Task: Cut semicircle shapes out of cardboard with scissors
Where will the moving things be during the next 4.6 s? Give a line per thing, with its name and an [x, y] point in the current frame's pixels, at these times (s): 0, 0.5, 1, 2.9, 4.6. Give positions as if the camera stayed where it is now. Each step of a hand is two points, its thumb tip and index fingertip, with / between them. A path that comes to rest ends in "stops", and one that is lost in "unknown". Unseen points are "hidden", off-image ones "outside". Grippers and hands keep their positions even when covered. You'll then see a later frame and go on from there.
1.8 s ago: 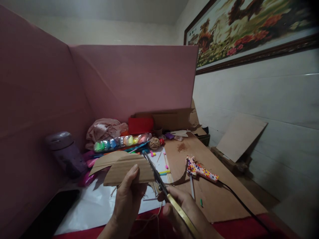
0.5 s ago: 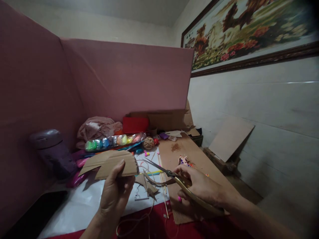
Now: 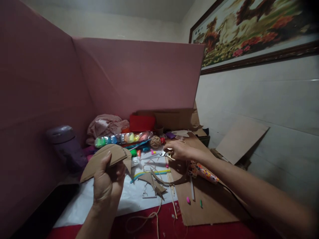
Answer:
gold-handled scissors: [163, 154] [153, 154] [158, 154] stops
cardboard semicircle: [109, 158] [113, 160] [115, 162] [125, 160] [120, 160]
thin curved cardboard strip: [170, 183] [170, 183] [181, 171] hidden hidden
left hand: [114, 155]/[111, 158] [121, 155]/[119, 157] [125, 156]/[123, 160] [131, 157]/[129, 152] [126, 156]/[124, 149]
right hand: [173, 156]/[163, 151] [153, 153]/[153, 151] [156, 186]/[153, 181] [236, 158]/[234, 163] [228, 156]/[225, 159]

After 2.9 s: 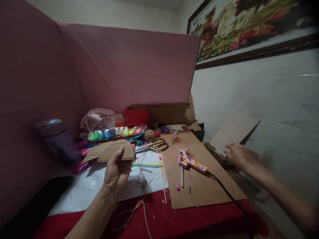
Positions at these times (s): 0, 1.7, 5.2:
left hand: [124, 149]/[121, 145] [117, 148]/[116, 141] [116, 149]/[115, 143]
right hand: [224, 148]/[222, 153] [217, 147]/[214, 150] unknown

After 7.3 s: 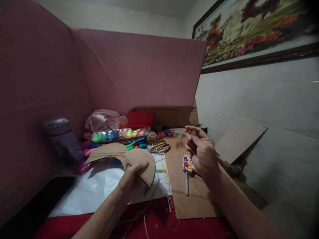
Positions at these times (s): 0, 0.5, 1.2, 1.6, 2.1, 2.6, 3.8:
cardboard semicircle: [142, 163] [140, 162] [149, 159] [150, 160] [153, 161] [154, 163] [152, 159]
left hand: [148, 163]/[148, 162] [148, 162]/[149, 166] [130, 150]/[138, 152] [131, 150]/[139, 154] [135, 153]/[137, 150] [139, 155]/[138, 150] [133, 153]/[138, 147]
right hand: [188, 133]/[185, 130] [150, 171]/[150, 173] [156, 166]/[157, 172] [159, 166]/[163, 174] [162, 167]/[162, 171] [163, 167]/[167, 174] [160, 167]/[156, 165]

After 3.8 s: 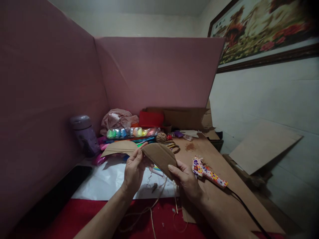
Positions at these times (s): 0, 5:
cardboard semicircle: [160, 157] [155, 145]
left hand: [143, 150]/[147, 144] [125, 159]/[126, 162]
right hand: [169, 166]/[164, 164] [162, 152]/[164, 158]

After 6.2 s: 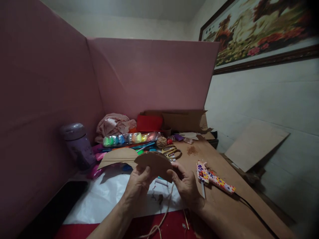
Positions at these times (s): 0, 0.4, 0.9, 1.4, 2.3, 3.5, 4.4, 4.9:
cardboard semicircle: [154, 164] [153, 162] [154, 164] [155, 165] [173, 152] [159, 162] [154, 162] [158, 169]
cardboard semicircle: hidden hidden hidden [140, 165] [149, 176] [157, 177] hidden hidden
left hand: [152, 167]/[150, 159] [147, 164]/[148, 162] [149, 164]/[150, 162] [149, 163]/[148, 166] [145, 162]/[144, 164] [148, 164]/[147, 159] [147, 164]/[146, 161] [146, 165]/[144, 161]
right hand: [169, 172]/[166, 169] [176, 164]/[168, 166] [171, 169]/[167, 168] [167, 169]/[168, 169] [180, 157]/[179, 161] [172, 163]/[171, 165] [167, 165]/[166, 175] [166, 167]/[163, 166]

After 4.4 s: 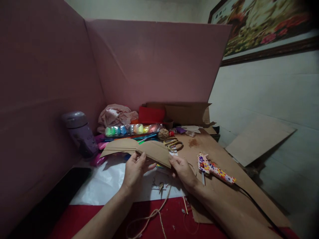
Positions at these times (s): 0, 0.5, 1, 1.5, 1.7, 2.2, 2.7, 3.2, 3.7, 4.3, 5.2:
cardboard semicircle: [155, 152] [159, 158] [159, 159] [156, 156] [156, 155] [157, 156] [158, 155] [159, 153] [159, 152] [160, 150] [161, 154]
left hand: [149, 153]/[147, 150] [147, 154]/[145, 151] [148, 157]/[147, 153] [149, 153]/[143, 148] [152, 156]/[142, 145] [152, 162]/[148, 148] [150, 160]/[145, 149] [145, 155]/[142, 150] [145, 156]/[143, 150] [148, 154]/[142, 146] [154, 166]/[152, 158]
right hand: [168, 155]/[167, 165] [167, 157]/[164, 156] [168, 158]/[164, 155] [169, 156]/[165, 153] [168, 158]/[164, 157] [168, 158]/[164, 154] [171, 156]/[167, 155] [177, 152]/[168, 146] [177, 158]/[168, 144] [174, 157]/[170, 147] [171, 157]/[169, 156]

